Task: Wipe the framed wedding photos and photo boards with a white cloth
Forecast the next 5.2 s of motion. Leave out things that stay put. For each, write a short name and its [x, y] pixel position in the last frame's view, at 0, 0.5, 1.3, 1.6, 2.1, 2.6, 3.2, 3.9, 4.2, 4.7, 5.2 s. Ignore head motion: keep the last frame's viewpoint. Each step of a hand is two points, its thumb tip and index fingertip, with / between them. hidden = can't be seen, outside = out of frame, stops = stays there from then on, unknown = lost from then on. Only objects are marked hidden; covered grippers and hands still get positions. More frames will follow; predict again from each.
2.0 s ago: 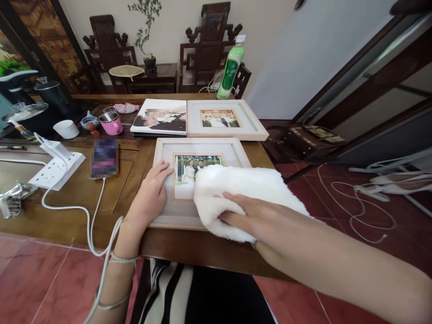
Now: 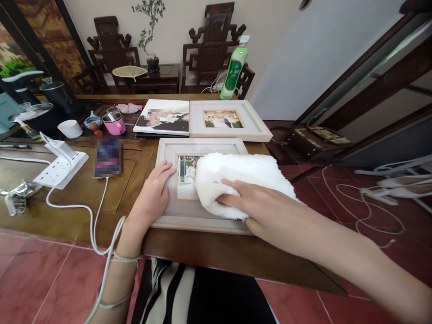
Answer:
white fluffy cloth: [240, 179] [243, 187] [242, 182] [243, 185] [242, 182] [242, 181] [246, 221] [244, 164] [252, 222] [239, 150] [224, 209]
right hand: [258, 213]/[216, 207] [260, 220]/[217, 217] [258, 216]/[215, 210] [258, 217]/[215, 213] [257, 216]/[215, 208] [256, 213]/[216, 207] [277, 260]/[219, 250] [245, 190]/[213, 183] [292, 256]/[231, 245] [237, 172]/[212, 165] [236, 249]/[193, 234]

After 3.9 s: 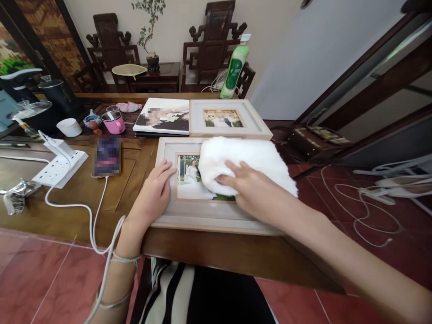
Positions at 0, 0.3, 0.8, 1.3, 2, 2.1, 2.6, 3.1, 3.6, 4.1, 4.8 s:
white fluffy cloth: [244, 163] [253, 222] [240, 149] [224, 209] [218, 199] [219, 216] [201, 151] [224, 185] [237, 127] [198, 142] [258, 180]
left hand: [168, 180]/[179, 171] [168, 180]/[179, 171] [169, 180]/[178, 170] [168, 180]/[177, 170] [167, 180]/[176, 169] [166, 181]/[176, 169] [172, 176]/[169, 150] [174, 180]/[177, 164] [164, 183]/[179, 168] [162, 185]/[179, 187] [166, 182]/[178, 169]
right hand: [246, 190]/[213, 182] [292, 256]/[231, 244] [237, 171]/[212, 165] [236, 249]/[193, 233] [222, 239]/[188, 230] [220, 260]/[187, 249] [200, 168]/[176, 163] [231, 218]/[201, 225] [257, 155]/[233, 149] [203, 159]/[185, 160] [296, 199]/[260, 199]

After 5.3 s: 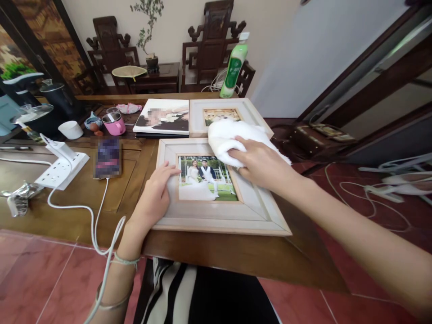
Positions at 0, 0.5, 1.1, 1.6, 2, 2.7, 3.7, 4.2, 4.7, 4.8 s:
white fluffy cloth: [242, 142] [265, 210] [238, 142] [252, 222] [230, 142] [220, 199] [216, 199] [198, 151] [271, 193] [281, 188]
left hand: [164, 184]/[181, 172] [163, 183]/[179, 174] [162, 186]/[178, 172] [165, 184]/[177, 169] [162, 186]/[178, 170] [163, 186]/[178, 169] [165, 184]/[178, 170] [171, 177]/[170, 154] [172, 183]/[177, 170] [171, 184]/[177, 170]
right hand: [244, 162]/[229, 156] [285, 246]/[241, 238] [230, 165]/[211, 154] [263, 258]/[210, 246] [223, 165]/[202, 154] [232, 233]/[190, 222] [221, 234]/[183, 224] [197, 175]/[175, 172] [271, 230]/[237, 230] [288, 224]/[255, 228]

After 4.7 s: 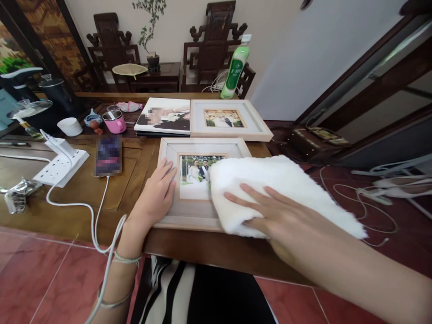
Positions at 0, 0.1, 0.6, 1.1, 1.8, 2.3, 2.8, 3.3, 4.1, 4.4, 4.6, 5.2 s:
white fluffy cloth: [270, 192] [280, 187] [257, 147] [260, 213] [198, 150] [244, 136] [280, 214] [238, 146] [228, 173] [222, 150] [224, 184] [216, 161]
left hand: [174, 181]/[178, 169] [172, 182]/[178, 169] [163, 184]/[177, 169] [165, 184]/[179, 167] [172, 175]/[173, 153] [164, 185]/[175, 164] stops
right hand: [270, 227]/[236, 228] [286, 222]/[254, 226] [252, 173]/[229, 171] [261, 252]/[224, 247] [189, 173]/[175, 170] [238, 157]/[222, 161] [283, 242]/[241, 242] [227, 169]/[208, 159] [238, 201]/[198, 196] [227, 174]/[196, 171] [227, 217]/[196, 212] [220, 185]/[188, 179]

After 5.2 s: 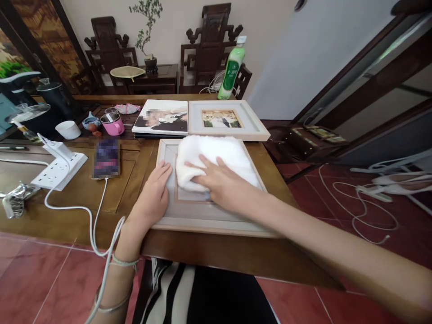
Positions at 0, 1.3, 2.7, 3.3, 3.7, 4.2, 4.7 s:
white fluffy cloth: [215, 162] [227, 191] [242, 212] [207, 167] [261, 166] [200, 179] [217, 172]
left hand: [163, 187]/[175, 167] [166, 182]/[176, 169] [164, 184]/[176, 170] [164, 184]/[176, 168] [164, 184]/[175, 170] [166, 175]/[160, 152] [169, 182]/[175, 170]
right hand: [219, 186]/[187, 181] [242, 223]/[205, 225] [257, 247]/[232, 261] [210, 195]/[181, 190] [264, 191]/[231, 186] [210, 203]/[179, 209] unknown

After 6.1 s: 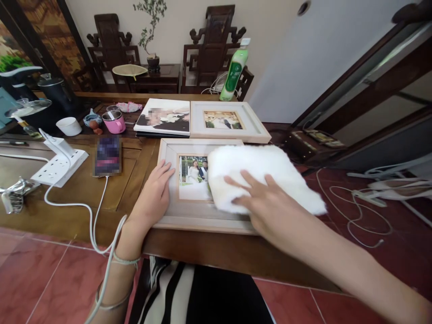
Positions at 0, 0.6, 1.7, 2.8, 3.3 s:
white fluffy cloth: [258, 178] [241, 150] [233, 142] [217, 154] [222, 183]
right hand: [259, 208]/[229, 203] [233, 172]/[211, 162] [227, 166]/[205, 154] [215, 179]/[191, 172] [228, 211]/[190, 202]

